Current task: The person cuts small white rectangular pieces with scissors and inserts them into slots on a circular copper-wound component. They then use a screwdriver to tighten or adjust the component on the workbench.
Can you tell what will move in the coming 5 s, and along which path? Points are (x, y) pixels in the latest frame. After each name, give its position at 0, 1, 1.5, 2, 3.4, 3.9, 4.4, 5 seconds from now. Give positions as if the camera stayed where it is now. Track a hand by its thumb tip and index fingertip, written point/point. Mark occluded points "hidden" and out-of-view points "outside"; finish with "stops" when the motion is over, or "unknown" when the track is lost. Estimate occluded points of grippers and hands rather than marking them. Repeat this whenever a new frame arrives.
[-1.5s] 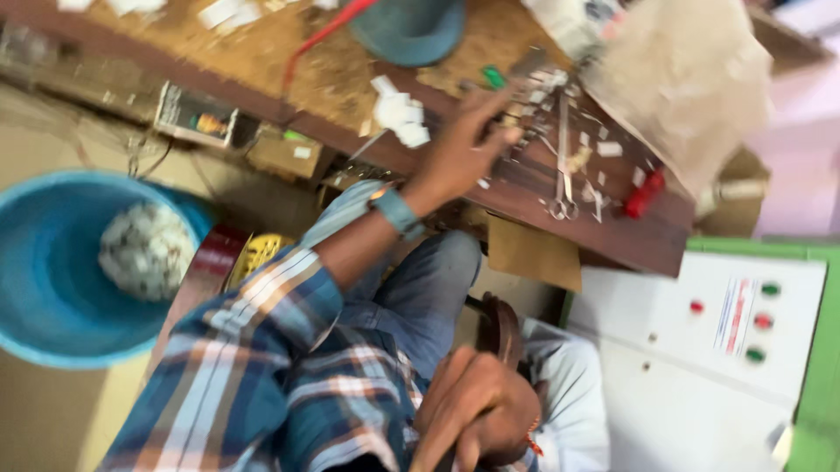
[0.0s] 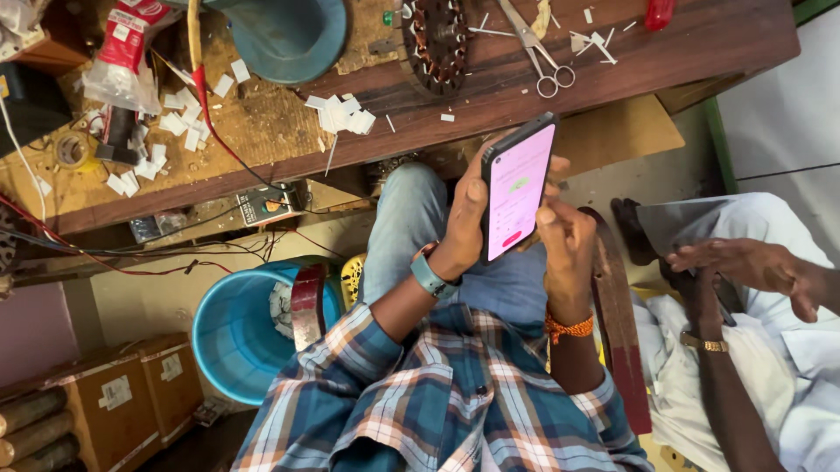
steel scissors: (532, 43) (532, 43) (532, 43) (532, 43) (532, 43) (532, 43) (530, 49) (522, 179)
small white rectangular piece: hidden hidden hidden (337, 99) (405, 201) (424, 215) (423, 188) (433, 144)
left hand: (472, 186)/(522, 138) (348, 141)/(340, 127) (382, 99)/(378, 83) (353, 109)/(351, 103) (403, 207)/(394, 186) (425, 218)/(428, 213) (422, 189)/(426, 176) (427, 147)/(427, 128)

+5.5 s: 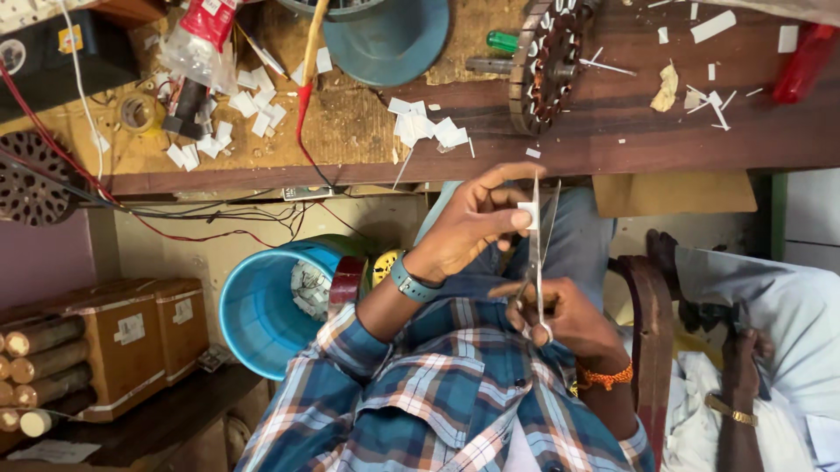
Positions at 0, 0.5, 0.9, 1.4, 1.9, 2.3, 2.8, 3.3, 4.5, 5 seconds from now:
steel scissors: (538, 260) (526, 257) (520, 257) (518, 258) (513, 274) (524, 284) (710, 108) (665, 65) stops
small white rectangular piece: (528, 215) (518, 208) (510, 212) (506, 211) (497, 235) (506, 248) (501, 243) (517, 218) (534, 198) (559, 229)
left hand: (521, 215)/(532, 177) (515, 211)/(528, 201) (507, 214)/(519, 204) (501, 214)/(514, 203) (490, 226)/(498, 224) (496, 235)/(506, 228) (499, 246)/(506, 230) (512, 219)/(507, 217) (530, 197)/(527, 195) (557, 253)/(560, 236)
right hand: (536, 341)/(509, 311) (522, 335)/(500, 307) (517, 339)/(495, 305) (510, 337)/(496, 308) (519, 352)/(504, 323) (531, 350)/(521, 333) (673, 166)/(700, 133) (558, 212)/(559, 193) (546, 198)/(553, 187) (559, 225)/(565, 222)

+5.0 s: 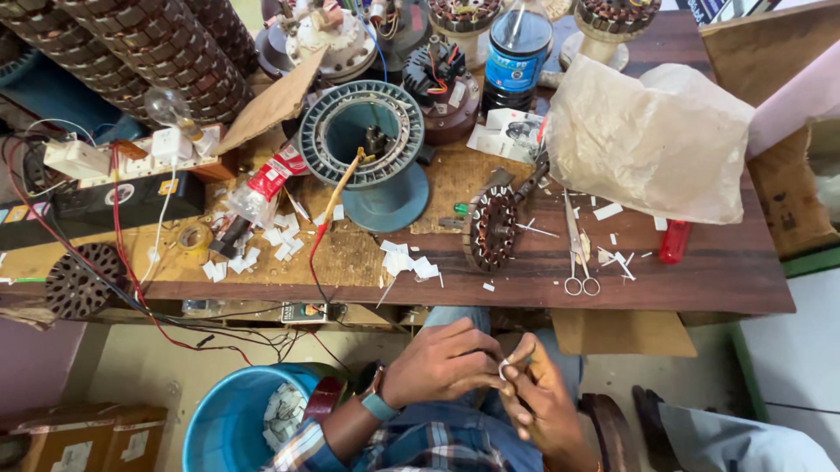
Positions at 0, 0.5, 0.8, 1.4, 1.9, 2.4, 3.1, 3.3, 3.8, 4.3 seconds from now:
circular copper-wound stator: (492, 228) (492, 228) (492, 228) (496, 231) (502, 255) (497, 250) (504, 252) (500, 252) (505, 258) (498, 263)
green-handled screwdriver: (463, 208) (463, 208) (463, 208) (463, 208) (463, 208) (463, 208) (463, 208) (463, 208) (463, 208) (527, 176)
small white rectangular piece: (504, 368) (504, 377) (509, 381) (512, 277) (496, 239) (486, 246) (491, 247) (487, 248) hidden hidden
left hand: (497, 388)/(498, 371) (500, 384)/(491, 381) (507, 380)/(499, 380) (490, 263)/(468, 226) (499, 274)/(482, 227) (492, 281)/(478, 233) (492, 279)/(479, 234) (490, 283)/(475, 235) (481, 282)/(473, 248) (479, 279)/(469, 239)
right hand: (508, 367)/(514, 365) (512, 380)/(515, 373) (521, 386)/(522, 384) (520, 281)/(521, 279) (503, 236)/(505, 238) (492, 252)/(496, 246) (500, 252)/(502, 244) (496, 257)/(495, 247) (537, 216)/(509, 201) (538, 197)/(536, 168)

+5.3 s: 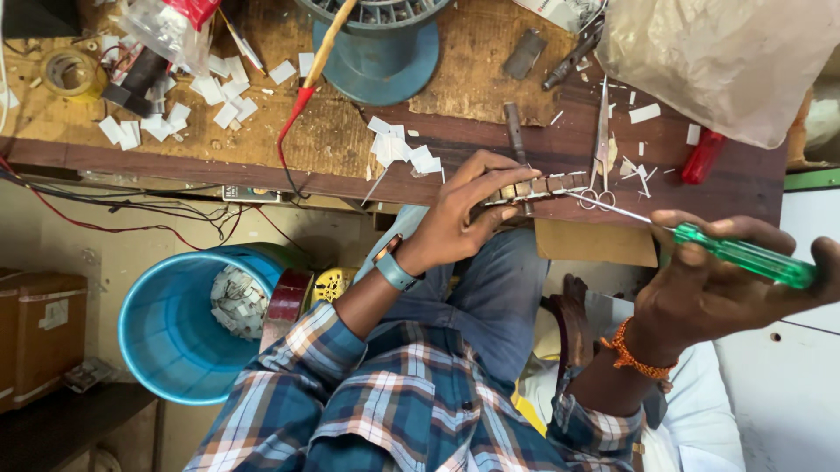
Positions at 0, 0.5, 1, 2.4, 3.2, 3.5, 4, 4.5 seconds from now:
circular copper-wound stator: (535, 189) (537, 190) (547, 189) (554, 191) (559, 204) (566, 203) (566, 197) (541, 181)
green-handled screwdriver: (709, 243) (692, 236) (679, 210) (703, 242) (661, 235) (651, 244) (697, 247) (700, 199)
left hand: (512, 214)/(533, 172) (514, 216)/(538, 173) (540, 210)/(556, 171) (553, 209)/(552, 170) (558, 220)/(562, 188) (569, 220)/(576, 188) (563, 215)/(572, 178) (533, 197)/(545, 160)
right hand: (686, 231)/(815, 249) (670, 217)/(780, 227) (660, 209)/(765, 193) (711, 235)/(807, 256) (639, 222)/(737, 225) (634, 233)/(708, 242) (691, 241)/(790, 257) (694, 195)/(749, 180)

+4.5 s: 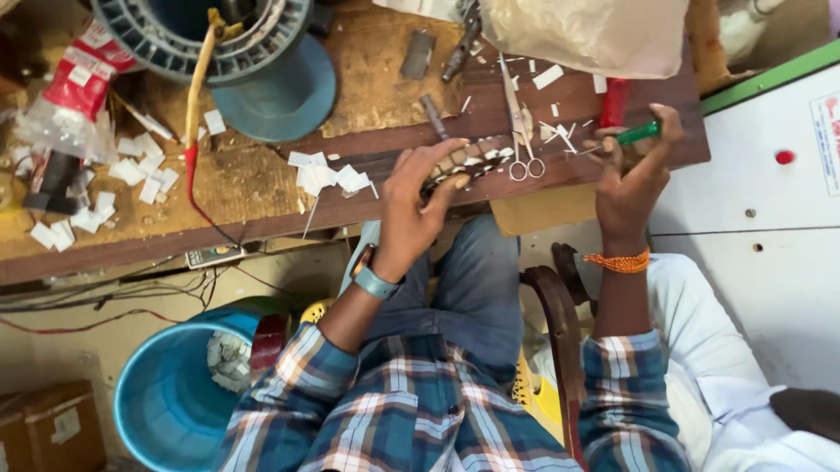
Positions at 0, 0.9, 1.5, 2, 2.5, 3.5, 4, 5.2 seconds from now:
steel scissors: (517, 123) (517, 123) (517, 123) (517, 123) (517, 123) (517, 123) (517, 123) (523, 240)
circular copper-wound stator: (466, 163) (402, 135) (421, 101) stops
green-handled screwdriver: (623, 138) (626, 174) (539, 188) (514, 195) (468, 76) stops
small white rectangular piece: hidden hidden hidden hidden (346, 180) (389, 220) (437, 264) (420, 226)
left hand: (461, 180)/(459, 142) (386, 147)/(360, 116) (474, 208)/(478, 198) (469, 204)/(474, 204) (303, 218)/(301, 212) (380, 250)/(375, 222) (433, 272)/(435, 258) (418, 227)/(418, 219)
right hand: (618, 136)/(659, 107) (633, 169)/(674, 147) (546, 189)/(575, 159) (514, 197)/(541, 169) (505, 92)/(527, 60) (407, 227)/(403, 220) (442, 266)/(446, 262) (482, 292)/(480, 268)

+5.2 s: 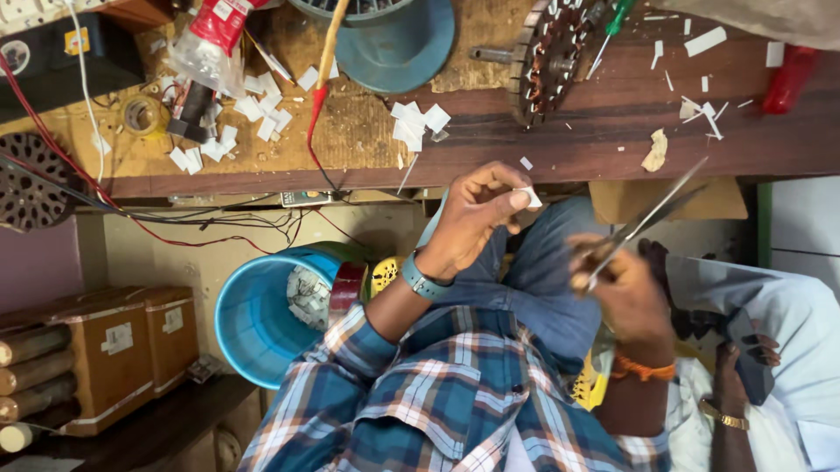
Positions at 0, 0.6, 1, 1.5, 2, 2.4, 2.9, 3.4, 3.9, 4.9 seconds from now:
steel scissors: (637, 229) (539, 257) (527, 257) (520, 257) (514, 270) (515, 276) (537, 264) (533, 260) (530, 256) (683, 105)
small white rectangular piece: (529, 198) (534, 208) (520, 209) (512, 212) (507, 229) (505, 239) (522, 226) (521, 224) (521, 219) (500, 248)
left hand: (521, 198)/(523, 190) (528, 206)/(542, 201) (513, 204)/(524, 198) (506, 207)/(518, 199) (500, 219)/(511, 217) (500, 226)/(505, 222) (515, 216)/(524, 208) (517, 214)/(530, 209) (516, 209)/(530, 202) (496, 249)/(501, 236)
right hand: (570, 277)/(572, 251) (518, 337)/(506, 314) (511, 336)/(503, 316) (501, 335)/(486, 300) (506, 344)/(495, 317) (510, 344)/(502, 325) (533, 331)/(524, 295) (513, 337)/(503, 302) (507, 330)/(501, 299) (660, 165)/(701, 142)

